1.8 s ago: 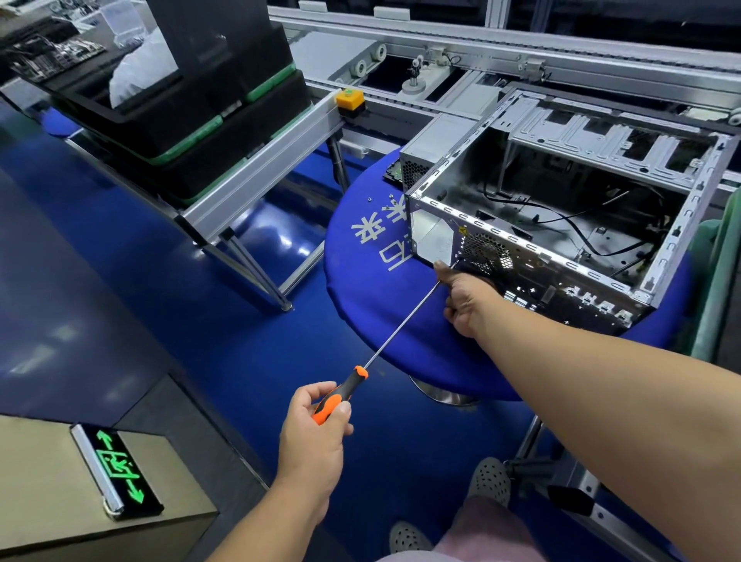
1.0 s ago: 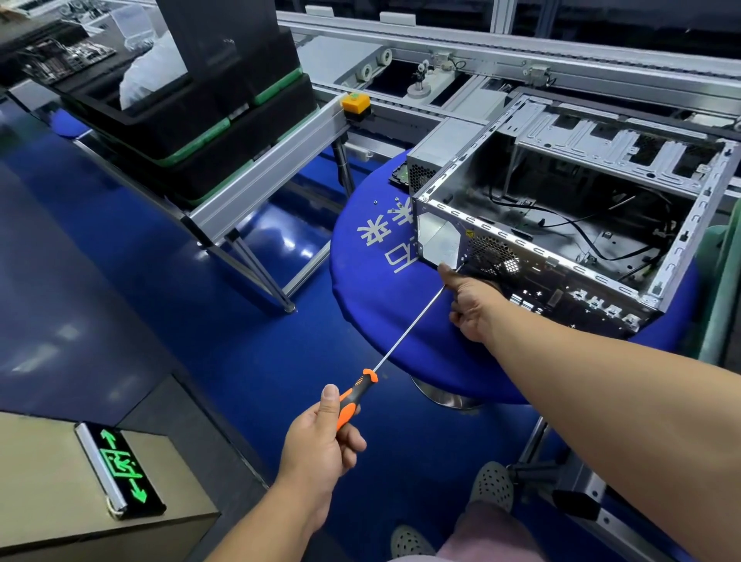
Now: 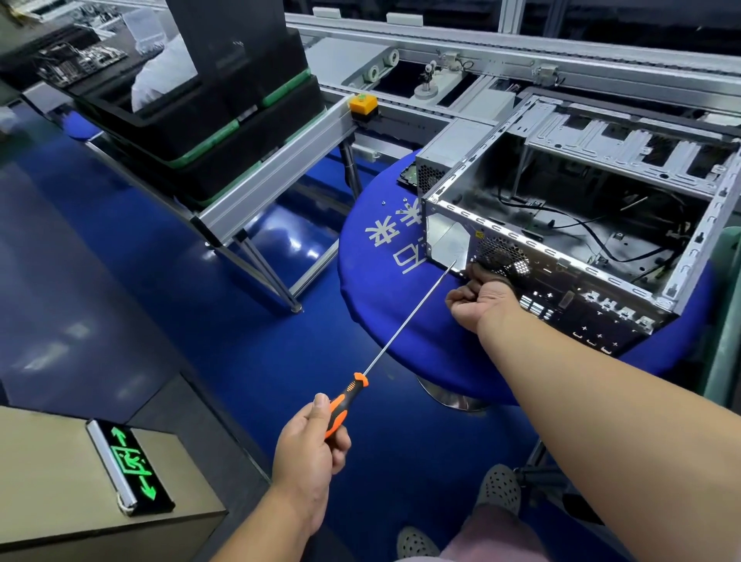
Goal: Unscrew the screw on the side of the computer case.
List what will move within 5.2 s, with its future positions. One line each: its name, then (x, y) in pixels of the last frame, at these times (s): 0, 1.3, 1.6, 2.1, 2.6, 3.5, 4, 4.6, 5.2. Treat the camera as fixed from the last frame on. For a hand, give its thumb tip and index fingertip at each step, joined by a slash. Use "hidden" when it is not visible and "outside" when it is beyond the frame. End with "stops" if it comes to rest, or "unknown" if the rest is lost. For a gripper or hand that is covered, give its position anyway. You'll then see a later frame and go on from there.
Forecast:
long screwdriver with orange and black handle: (361, 379) (354, 380) (356, 377) (389, 394) (419, 410) (427, 416) (432, 421) (431, 418) (427, 417)
left hand: (318, 394)/(339, 411) (312, 393)/(331, 415) (313, 390)/(333, 413) (350, 408)/(368, 428) (385, 429)/(401, 439) (410, 454)/(405, 442) (383, 432)/(428, 457) (410, 461)/(411, 442) (377, 435)/(404, 449)
right hand: (462, 268)/(469, 271) (462, 269)/(472, 275) (466, 291)/(472, 292) (488, 296)/(482, 295) (498, 297)/(492, 295) (510, 298)/(501, 300) stops

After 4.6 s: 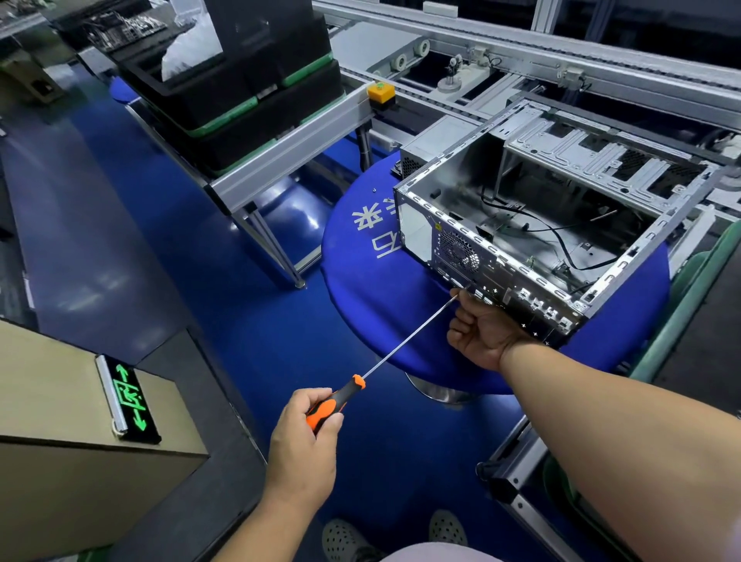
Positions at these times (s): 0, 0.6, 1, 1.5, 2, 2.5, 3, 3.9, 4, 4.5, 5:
left hand: (335, 415)/(334, 396) (313, 390)/(335, 406) (335, 413)/(334, 403) (317, 394)/(338, 413) (328, 404)/(334, 404) (334, 405)/(331, 402) (328, 406)/(332, 396) (330, 409)/(335, 397) (322, 401)/(340, 401) (343, 428)/(342, 400) (317, 400)/(340, 400)

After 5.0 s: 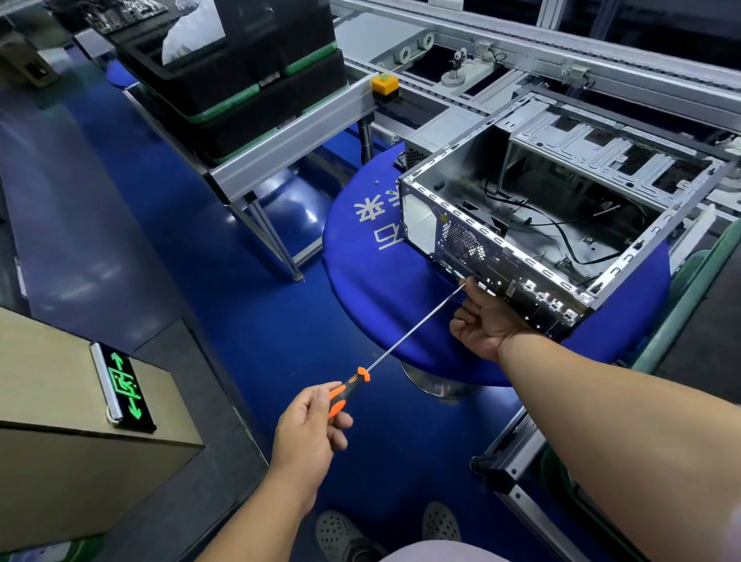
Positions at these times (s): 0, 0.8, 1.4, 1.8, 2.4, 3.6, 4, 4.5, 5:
long screwdriver with orange and black handle: (364, 374) (363, 373) (362, 371) (362, 370) (362, 372) (343, 379) (360, 371) (355, 374) (352, 372)
black square cooling fan: hidden (486, 219) (486, 219) (484, 212) (484, 212) (520, 244) stops
left hand: (318, 388)/(341, 388) (340, 400)/(337, 388) (320, 372)/(343, 388) (338, 390)/(336, 389) (318, 375)/(344, 394) (318, 392)/(321, 403) (334, 381)/(341, 392) (329, 383)/(335, 396) (325, 382)/(332, 392)
right hand: (465, 278)/(462, 285) (463, 289)/(458, 298) (507, 193)/(523, 209) (488, 231)/(503, 242) (492, 220)/(506, 232) (472, 310)/(468, 308) (469, 290)/(465, 282) (473, 280)/(466, 278) (472, 278)/(461, 277)

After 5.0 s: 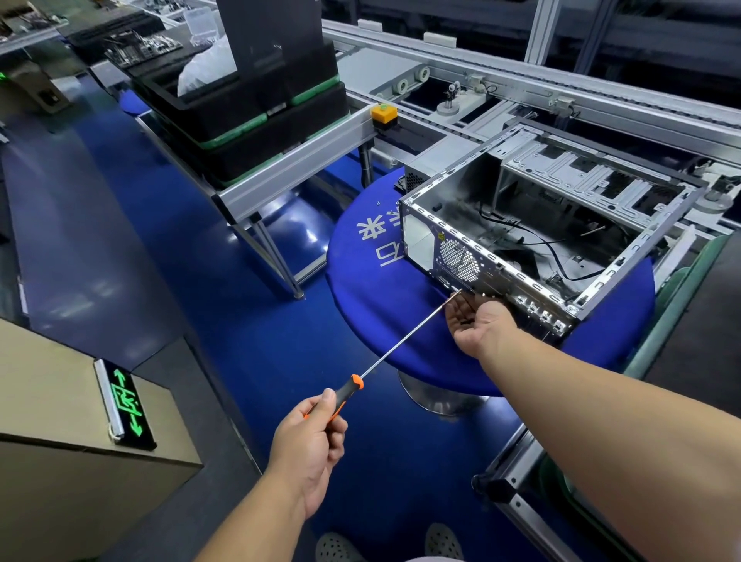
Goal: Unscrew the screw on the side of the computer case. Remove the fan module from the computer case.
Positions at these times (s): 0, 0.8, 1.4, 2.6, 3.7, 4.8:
long screwdriver with orange and black handle: (357, 381) (362, 382) (364, 380) (331, 357) (338, 211) (419, 131)
black square cooling fan: (513, 261) (513, 261) (513, 261) (513, 261) (513, 261) (526, 217)
left hand: (331, 391)/(338, 401) (333, 389)/(342, 401) (336, 388)/(346, 400) (308, 376)/(312, 390) (313, 220)/(330, 237) (410, 147)/(424, 151)
right hand: (469, 293)/(459, 292) (467, 291)/(460, 288) (468, 294)/(463, 291) (463, 288)/(465, 289) (524, 177)/(509, 171) (545, 199)/(555, 199)

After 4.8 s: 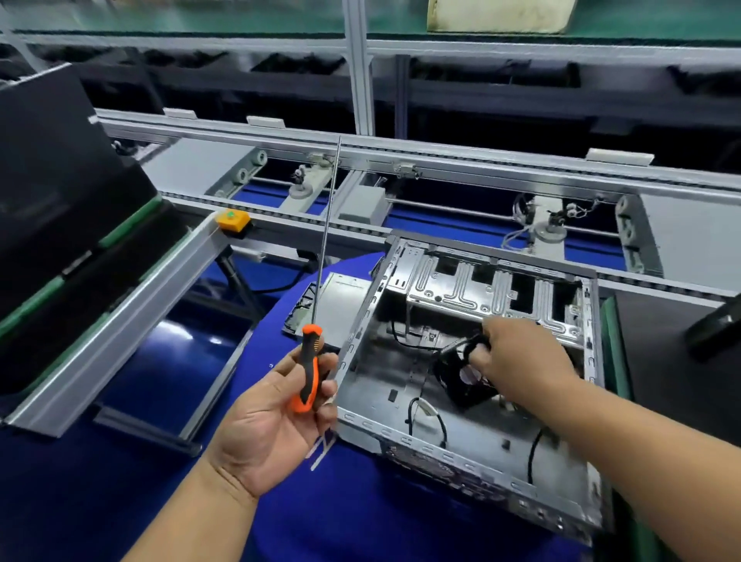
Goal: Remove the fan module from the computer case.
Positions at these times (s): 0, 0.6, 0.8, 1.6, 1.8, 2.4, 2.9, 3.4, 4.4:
long screwdriver with orange and black handle: (313, 330) (179, 303) (191, 338) (238, 381) (238, 378) (210, 384) (234, 395) (296, 428) (443, 518)
black square cooling fan: (469, 373) (243, 318) (231, 358) (264, 405) stops
left hand: (312, 367)/(327, 345) (222, 308)/(215, 314) (219, 343)/(218, 352) (246, 389)/(235, 410) (248, 383)/(237, 405) (221, 389)/(211, 411) (239, 402)/(242, 420) (303, 452)/(313, 445) (327, 466)/(330, 476)
right hand: (480, 347)/(495, 350) (267, 294)/(291, 307) (255, 336)/(269, 327) (307, 405)/(311, 386) (306, 411)/(295, 396) (315, 461)/(299, 440) (371, 524)/(358, 512) (349, 501)/(358, 481) outside/(463, 509)

